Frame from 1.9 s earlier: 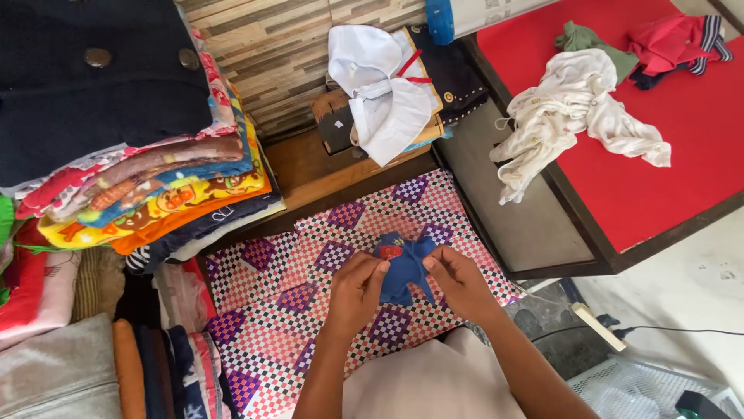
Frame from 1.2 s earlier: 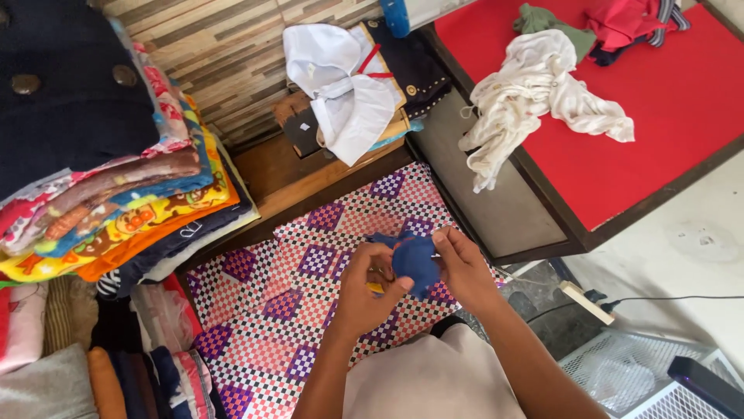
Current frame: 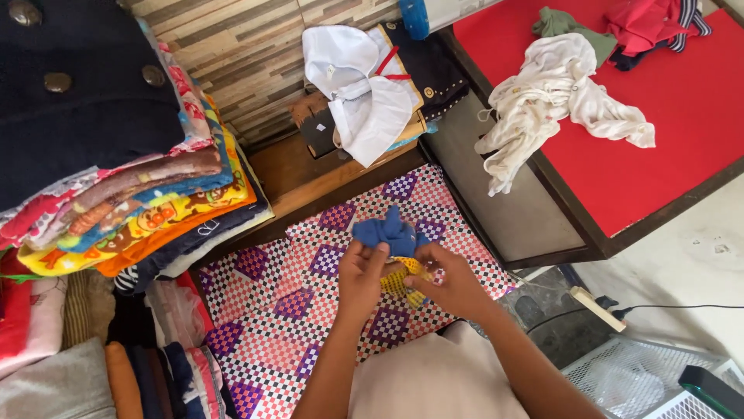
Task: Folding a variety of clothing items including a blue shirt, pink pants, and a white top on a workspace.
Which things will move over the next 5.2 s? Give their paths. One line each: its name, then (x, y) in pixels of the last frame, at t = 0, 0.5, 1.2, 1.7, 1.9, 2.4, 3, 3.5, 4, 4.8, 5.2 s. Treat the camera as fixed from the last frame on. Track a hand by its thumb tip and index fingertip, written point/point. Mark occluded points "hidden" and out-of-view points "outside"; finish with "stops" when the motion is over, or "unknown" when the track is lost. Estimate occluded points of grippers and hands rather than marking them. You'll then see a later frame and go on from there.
blue and yellow printed child's shirt: (393, 250) (386, 255) (341, 235) (384, 265) (387, 268) (389, 277) (384, 272) (375, 276) (370, 281) (394, 254) (399, 270)
left hand: (388, 244)/(385, 239) (338, 260)/(335, 254) (303, 271)/(248, 246) (337, 320)/(318, 319) (341, 262)/(325, 249) (326, 252)/(310, 238) (414, 252)/(407, 226) (406, 273)/(406, 265) (387, 280)/(386, 284) (335, 280)/(339, 266) (380, 330)/(368, 318)
right hand: (407, 280)/(412, 262) (454, 258)/(446, 245) (455, 232)/(454, 232) (428, 292)/(438, 279) (412, 265)/(408, 246) (426, 236)/(430, 219) (419, 233)/(415, 230) (409, 281)/(409, 257) (423, 277)/(418, 275) (438, 239)/(436, 223) (445, 318)/(445, 298)

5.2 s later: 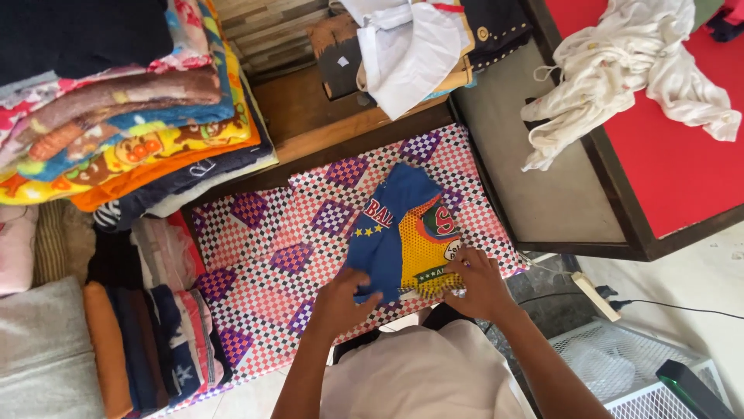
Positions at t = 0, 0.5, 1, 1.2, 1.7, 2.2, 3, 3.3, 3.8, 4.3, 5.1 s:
blue and yellow printed child's shirt: (405, 239) (400, 239) (411, 240) (409, 240) (409, 237) (406, 235) (421, 244) (404, 239) (397, 235) (390, 236) (389, 248)
left hand: (378, 298)/(367, 284) (389, 203)/(375, 198) (408, 209)/(413, 202) (407, 215)/(405, 201) (395, 204)/(392, 190) (398, 220)/(397, 205) (421, 223)/(420, 221) (405, 204)/(397, 228) (392, 238)/(382, 214) (326, 223)/(337, 228) (350, 259)/(313, 224)
right hand: (446, 293)/(449, 273) (412, 228)/(405, 217) (423, 210)/(416, 203) (421, 208)/(415, 205) (429, 203)/(424, 205) (433, 204)/(430, 190) (448, 213)/(454, 205) (405, 254)/(417, 232) (431, 234)/(421, 224) (464, 238)/(459, 224) (436, 250)/(450, 234)

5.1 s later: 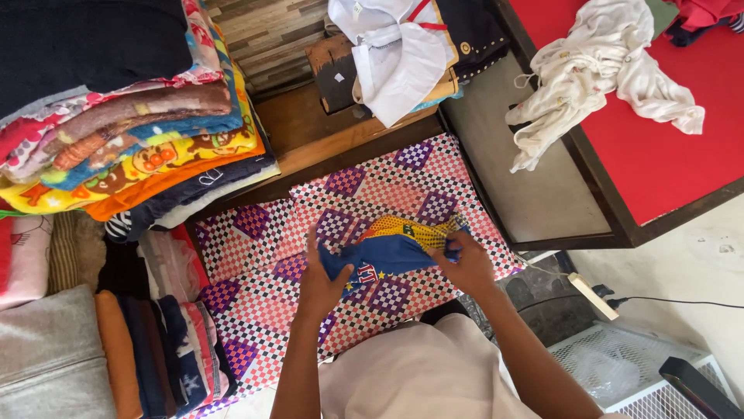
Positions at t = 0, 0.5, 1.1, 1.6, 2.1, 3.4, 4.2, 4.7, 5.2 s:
blue and yellow printed child's shirt: (389, 251) (388, 247) (369, 208) (383, 264) stops
left hand: (353, 262)/(316, 230) (329, 258)/(325, 246) (290, 221)/(297, 201) (339, 330)/(333, 323) (327, 257)/(319, 252) (345, 258)/(348, 256) (337, 255)/(341, 254) (338, 253)/(343, 254) (339, 248)/(344, 253)
right hand: (435, 252)/(448, 238) (476, 222)/(475, 213) (504, 169)/(501, 165) (445, 289)/(442, 274) (394, 251)/(386, 243) (356, 254)/(351, 251) (371, 235)/(368, 236) (357, 245)/(354, 246) (354, 252)/(347, 250)

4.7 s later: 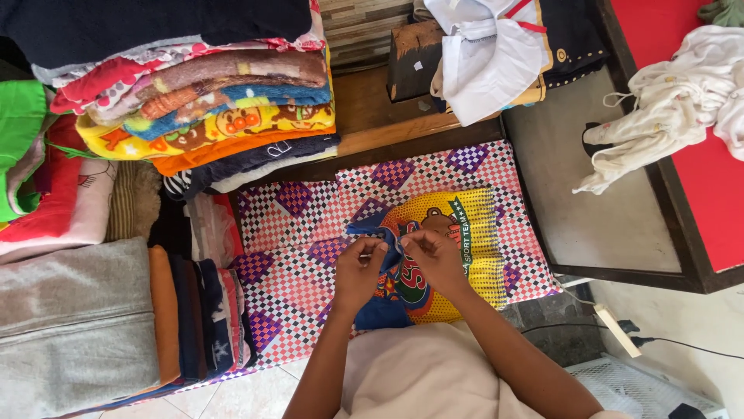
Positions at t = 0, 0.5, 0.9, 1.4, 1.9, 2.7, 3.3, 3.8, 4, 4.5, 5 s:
blue and yellow printed child's shirt: (424, 261) (424, 257) (424, 256) (424, 258) (429, 262) (422, 202) (419, 227) (419, 235) (418, 233) (420, 254) (422, 258)
left hand: (382, 244)/(386, 246) (383, 240)/(386, 244) (379, 236)/(387, 248) (374, 250)/(368, 259) (374, 236)/(361, 237) (361, 285)/(355, 281) (362, 285)/(360, 277) (385, 270)/(383, 265) (407, 258)/(395, 226) (362, 241)/(353, 229) (350, 206)/(347, 194)
right hand: (404, 239)/(399, 240) (399, 246)/(392, 243) (395, 250)/(390, 245) (392, 262)/(386, 252) (467, 215)/(475, 192) (493, 252)/(497, 256) (495, 264)/(492, 252) (477, 259)/(478, 244) (446, 250)/(456, 222) (466, 236)/(469, 218) (472, 186)/(468, 182)

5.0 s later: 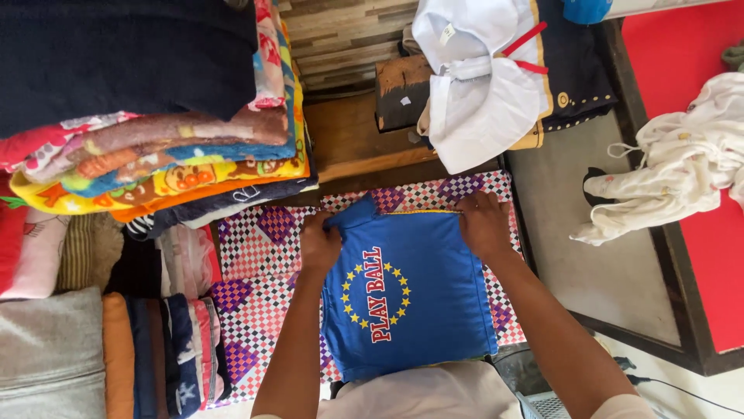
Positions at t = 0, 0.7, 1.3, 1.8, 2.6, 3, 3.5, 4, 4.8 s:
blue and yellow printed child's shirt: (407, 289) (408, 306) (402, 309) (405, 305) (406, 305) (407, 302) (402, 303) (402, 301) (399, 269)
left hand: (334, 230)/(332, 217) (331, 300)/(341, 294) (363, 291)/(352, 257) (350, 293)/(349, 289) (338, 271)/(318, 257) (324, 259)/(313, 247) (399, 284)/(396, 255) (370, 301)/(360, 271) (358, 335)/(355, 336)
right hand: (464, 215)/(461, 210) (481, 273)/(473, 267) (427, 278)/(433, 246) (379, 304)/(382, 299) (467, 252)/(481, 235) (474, 242)/(482, 230) (408, 282)/(401, 254) (425, 305)/(433, 271) (466, 317)/(461, 313)

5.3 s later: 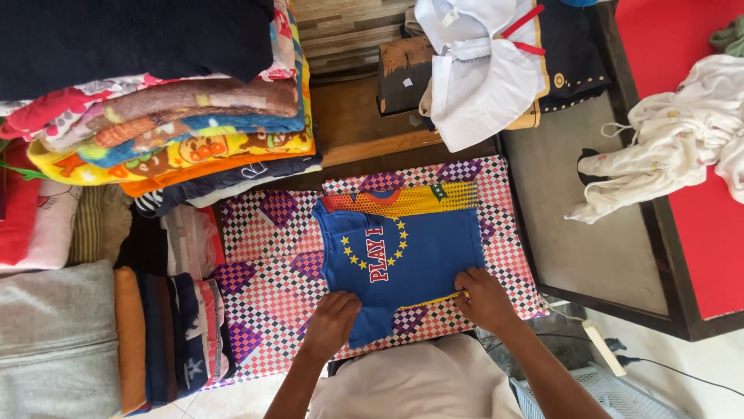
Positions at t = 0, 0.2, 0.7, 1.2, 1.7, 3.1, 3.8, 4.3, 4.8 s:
blue and yellow printed child's shirt: (400, 251) (400, 237) (403, 227) (399, 229) (398, 232) (362, 234) (394, 239) (399, 263) (411, 270)
left hand: (359, 310)/(361, 306) (354, 287)/(355, 289) (346, 271)/(330, 232) (342, 253)/(338, 236) (337, 238)/(337, 233) (351, 233)/(356, 222) (364, 242)/(369, 238) (390, 277)/(372, 261) (357, 261)/(392, 266)
right hand: (460, 295)/(459, 292) (465, 281)/(464, 277) (473, 244)/(485, 215) (472, 233)/(474, 221) (464, 216)/(462, 212) (395, 243)/(418, 222) (420, 294)/(396, 287) (420, 294)/(432, 291) (424, 276)/(422, 259)

